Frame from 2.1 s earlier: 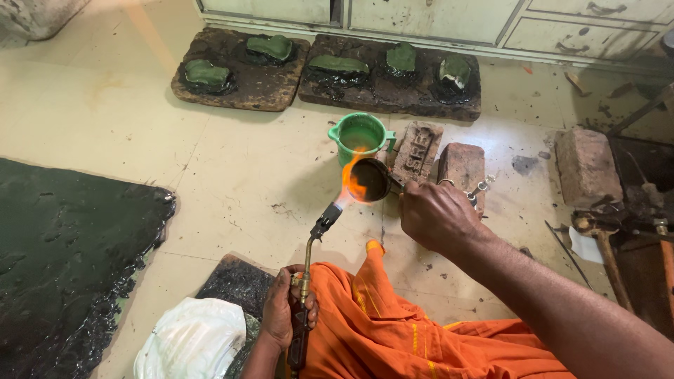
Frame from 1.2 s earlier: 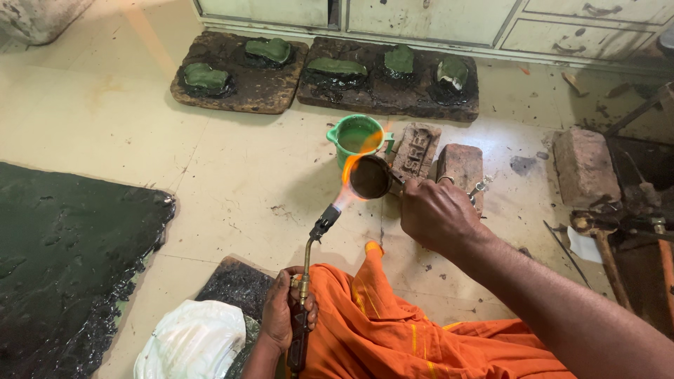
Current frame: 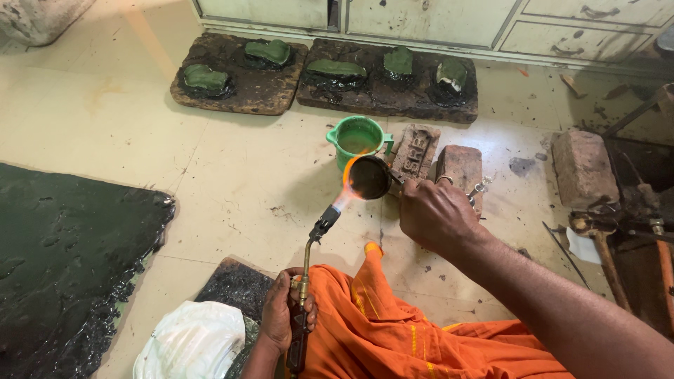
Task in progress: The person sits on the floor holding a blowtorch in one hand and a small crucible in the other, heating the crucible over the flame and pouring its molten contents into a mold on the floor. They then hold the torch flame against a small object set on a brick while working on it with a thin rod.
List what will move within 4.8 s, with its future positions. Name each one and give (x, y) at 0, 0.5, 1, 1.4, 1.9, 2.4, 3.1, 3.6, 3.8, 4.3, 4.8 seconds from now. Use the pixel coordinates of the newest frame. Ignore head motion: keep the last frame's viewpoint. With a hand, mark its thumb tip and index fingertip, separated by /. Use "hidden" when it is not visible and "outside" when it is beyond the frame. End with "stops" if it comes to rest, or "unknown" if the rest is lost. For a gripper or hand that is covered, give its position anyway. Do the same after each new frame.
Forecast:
brass blowtorch with dark handle: (304, 282) (299, 285) (297, 287) (297, 293) (301, 316) (270, 267) (270, 264) (273, 261) stops
small dark metal crucible: (369, 177) (363, 180) (359, 183) (364, 193) (374, 217) (330, 174) (323, 172) (327, 171) (328, 161) stops
green-handled pliers: (399, 182) (394, 185) (391, 188) (397, 201) (404, 220) (359, 170) (355, 168) (358, 166) (355, 157) stops
left hand: (283, 265)/(307, 269) (278, 268)/(302, 271) (275, 271)/(299, 274) (274, 276)/(300, 279) (279, 296)/(305, 299) (249, 248)/(276, 252) (251, 244)/(274, 248) (255, 243)/(277, 246) stops
right hand: (414, 202)/(421, 199) (408, 204)/(415, 202) (405, 206)/(412, 208) (411, 212)/(418, 223) (422, 233)/(429, 246) (366, 175)/(386, 194) (361, 169)/(380, 189) (363, 168)/(382, 187) (367, 168)/(384, 182) (359, 162)/(380, 183) (365, 170)/(377, 178)

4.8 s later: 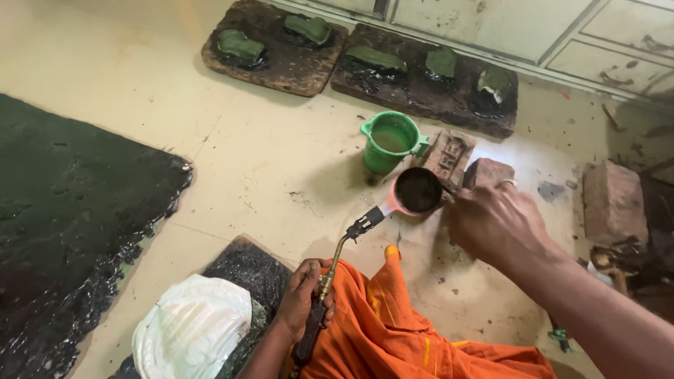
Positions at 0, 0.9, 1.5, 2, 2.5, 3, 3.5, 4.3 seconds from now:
right hand: (459, 212)/(468, 221) (449, 206)/(466, 228) (444, 201)/(468, 218) (454, 199)/(471, 225) (446, 204)/(464, 223) stops

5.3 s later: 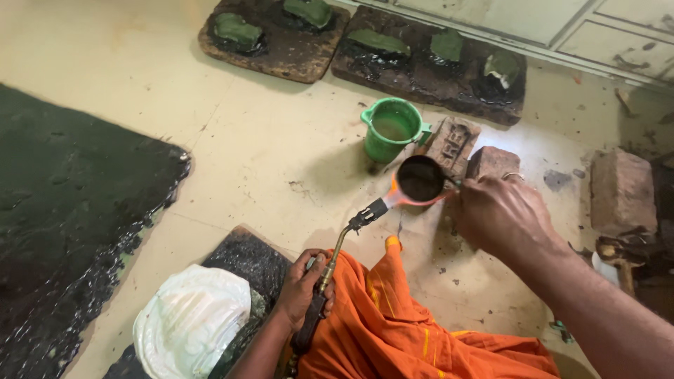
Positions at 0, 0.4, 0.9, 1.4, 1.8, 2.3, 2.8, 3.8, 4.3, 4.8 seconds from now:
brass blowtorch with dark handle: (327, 273) (327, 271) (327, 271) (327, 270) (327, 271) (327, 272) (327, 279) (344, 295) (357, 302) (339, 301)
small dark metal crucible: (420, 179) (423, 181) (421, 183) (423, 185) (421, 185) (421, 184) (442, 205) (465, 277) stops
green-handled pliers: (455, 182) (459, 185) (456, 187) (458, 188) (457, 188) (456, 187) (483, 217) (535, 329) (577, 347) (570, 341)
thin metal tweezers: hidden hidden hidden hidden hidden hidden hidden outside outside (652, 350)
left hand: (324, 252)/(333, 256) (324, 252)/(332, 256) (324, 252)/(333, 256) (325, 251)/(334, 255) (325, 251)/(334, 255) (325, 251)/(334, 255) (308, 249)/(331, 276) (345, 292)/(347, 270) (356, 292)/(356, 279) (339, 298)/(333, 281)
right hand: (457, 193)/(476, 221) (459, 199)/(479, 223) (456, 194)/(479, 227) (458, 199)/(480, 222) (459, 197)/(479, 223) (458, 198)/(477, 221) (488, 230)/(503, 243) (556, 352)/(556, 354) (580, 353)/(593, 364) (631, 355)/(641, 355)

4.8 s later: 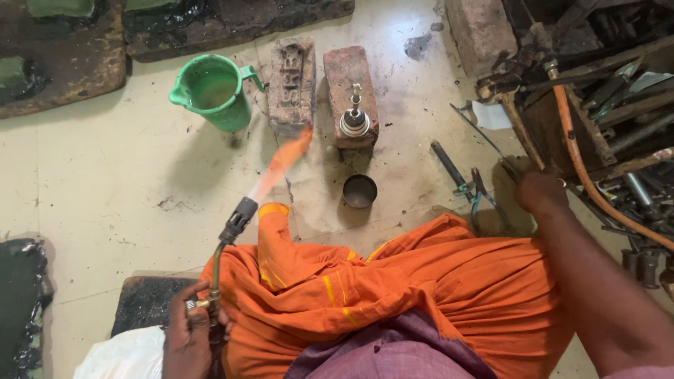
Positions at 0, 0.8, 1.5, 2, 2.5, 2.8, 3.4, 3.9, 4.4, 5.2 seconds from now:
brass blowtorch with dark handle: (215, 298) (253, 241) (224, 234) (210, 270) stops
thin metal tweezers: (512, 169) (512, 163) (386, 195) (354, 192) (357, 185) (358, 197) (364, 198) (377, 201) (374, 202) (355, 106)
left hand: (201, 299)/(208, 280) (235, 256)/(254, 227) (206, 250)/(212, 224) (192, 283)/(208, 262) (193, 279)/(209, 249) (196, 277)/(211, 245) (197, 277)/(212, 245) (200, 278)/(210, 245) (199, 280)/(208, 245) (193, 280)/(202, 243)
right hand: (512, 179)/(523, 173) (516, 167)/(518, 165) (402, 199)/(396, 189) (375, 187)/(369, 189) (383, 191)/(374, 192) (386, 190)/(386, 200) (392, 195)/(391, 199) (401, 198)/(395, 197) (397, 199)/(392, 197) (398, 104)/(389, 103)

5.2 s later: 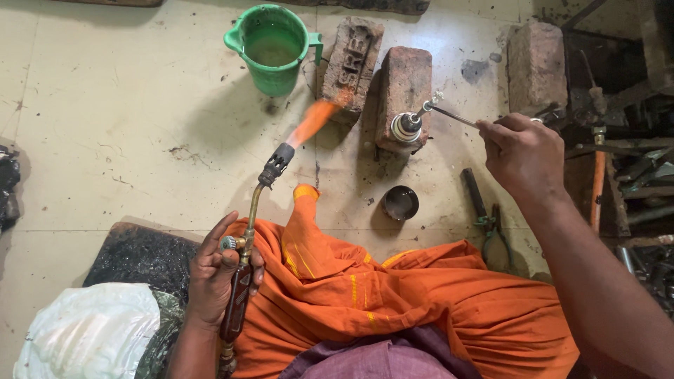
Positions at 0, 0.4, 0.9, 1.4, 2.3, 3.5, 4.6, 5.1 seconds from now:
thin metal tweezers: (463, 121) (462, 120) (461, 119) (460, 120) (460, 118) (472, 143) (437, 84) (432, 79)
left hand: (231, 253)/(237, 213) (230, 254)/(234, 212) (230, 255)/(235, 213) (228, 255)/(235, 212) (227, 255)/(234, 212) (215, 260)/(225, 216) (216, 247)/(226, 213) (216, 249)/(227, 213)
right hand: (484, 129)/(476, 125) (481, 129)/(473, 125) (482, 127)/(474, 124) (483, 129)/(473, 125) (485, 128)/(472, 123) (456, 164)/(469, 146) (407, 113)/(412, 101) (409, 112)/(414, 103)

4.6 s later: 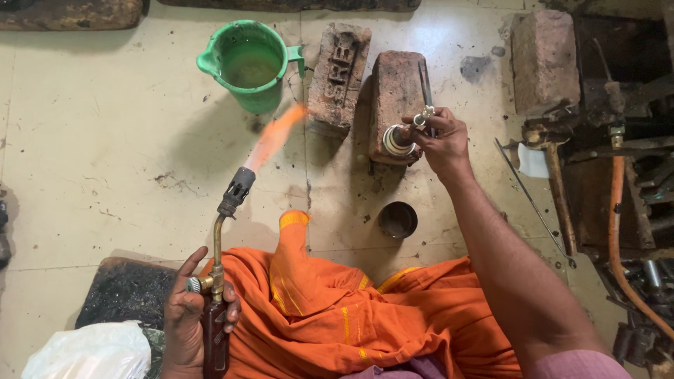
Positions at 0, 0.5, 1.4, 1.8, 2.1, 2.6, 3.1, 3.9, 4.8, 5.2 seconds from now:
thin metal tweezers: (428, 95) (421, 90) (465, 147) (425, 239) (430, 240) (440, 246) (468, 221) (462, 126) (462, 126) (479, 167)
left hand: (190, 295)/(206, 248) (189, 298)/(207, 249) (188, 301)/(207, 249) stops
right hand: (397, 128)/(401, 114) (399, 126)/(403, 116) (449, 173)/(475, 144) (439, 245)/(434, 244) (446, 245)/(440, 247) (452, 253)/(446, 246) (467, 226)/(458, 216) (486, 131)/(481, 131) (489, 132)/(483, 130) (512, 189)/(508, 182)

